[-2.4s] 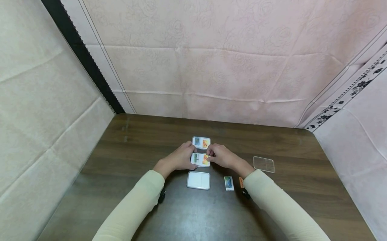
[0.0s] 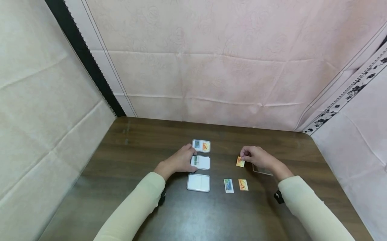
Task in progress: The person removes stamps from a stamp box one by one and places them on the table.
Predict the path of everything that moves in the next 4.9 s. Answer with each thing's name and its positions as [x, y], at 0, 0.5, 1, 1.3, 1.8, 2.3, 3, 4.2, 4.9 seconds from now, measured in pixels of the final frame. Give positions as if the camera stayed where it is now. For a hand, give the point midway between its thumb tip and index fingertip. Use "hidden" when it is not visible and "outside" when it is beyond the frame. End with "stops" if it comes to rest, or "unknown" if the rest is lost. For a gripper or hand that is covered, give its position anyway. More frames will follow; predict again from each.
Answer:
right hand: [240, 158] [240, 160] [240, 160] [240, 161] [237, 158] [219, 156] [203, 158] [197, 160] [197, 157]

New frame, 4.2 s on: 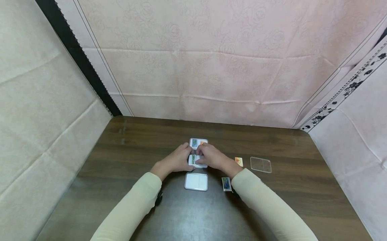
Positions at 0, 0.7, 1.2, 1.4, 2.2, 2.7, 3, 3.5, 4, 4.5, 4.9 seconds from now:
green and white stamp: [193, 160] [193, 160] [193, 159] [193, 159] [204, 156] [215, 157] [220, 158] [225, 159] stops
right hand: [195, 160] [194, 156] [194, 156] [194, 156] [204, 151] [215, 152] [220, 154] [225, 156] stops

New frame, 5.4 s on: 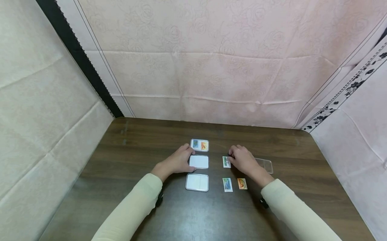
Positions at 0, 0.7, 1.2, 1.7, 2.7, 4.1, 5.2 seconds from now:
clear plastic box lid: [265, 165] [265, 165] [265, 165] [265, 165] [265, 165] [264, 166] [257, 161]
left hand: [194, 162] [197, 159] [208, 153] [224, 154] [252, 162] [256, 165] [249, 161]
right hand: [228, 156] [235, 154] [244, 155] [255, 157] [265, 165] [264, 167] [257, 163]

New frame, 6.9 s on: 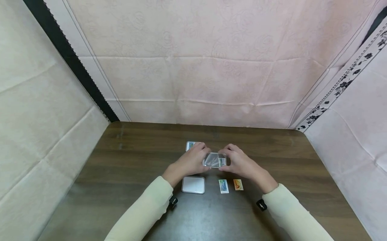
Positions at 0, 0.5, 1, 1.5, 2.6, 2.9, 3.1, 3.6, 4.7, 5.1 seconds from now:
clear plastic box lid: [214, 160] [205, 158] [197, 162] [195, 163] stops
left hand: [209, 160] [200, 159] [193, 161] [190, 163] [190, 164] [190, 164] [190, 165] [190, 165] [189, 158] [188, 150]
right hand: [217, 162] [208, 160] [202, 162] [198, 163] [197, 164] [197, 164] [197, 164] [197, 165] [199, 158] [200, 151]

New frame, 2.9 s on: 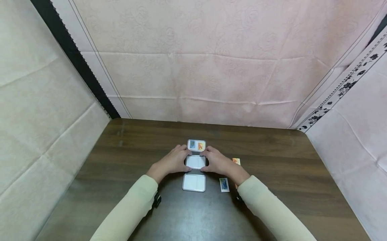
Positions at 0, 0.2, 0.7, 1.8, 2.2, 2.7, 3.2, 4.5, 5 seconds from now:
left hand: [191, 163] [191, 163] [191, 163] [190, 156] [189, 148] [192, 144] stops
right hand: [198, 163] [198, 163] [199, 163] [200, 156] [202, 149] [199, 146] stops

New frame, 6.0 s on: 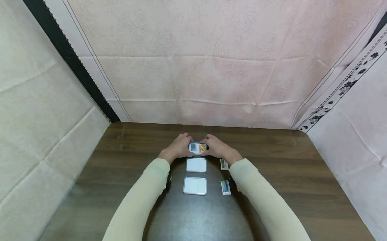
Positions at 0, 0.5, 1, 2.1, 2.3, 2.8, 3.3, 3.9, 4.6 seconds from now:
clear plastic box lid: [198, 147] [198, 147] [199, 147] [203, 145] [207, 144] [215, 144] [227, 145] [245, 146] [259, 151]
right hand: [199, 149] [199, 149] [199, 148] [205, 146] [209, 146] [218, 145] [230, 146] [247, 147] [261, 151]

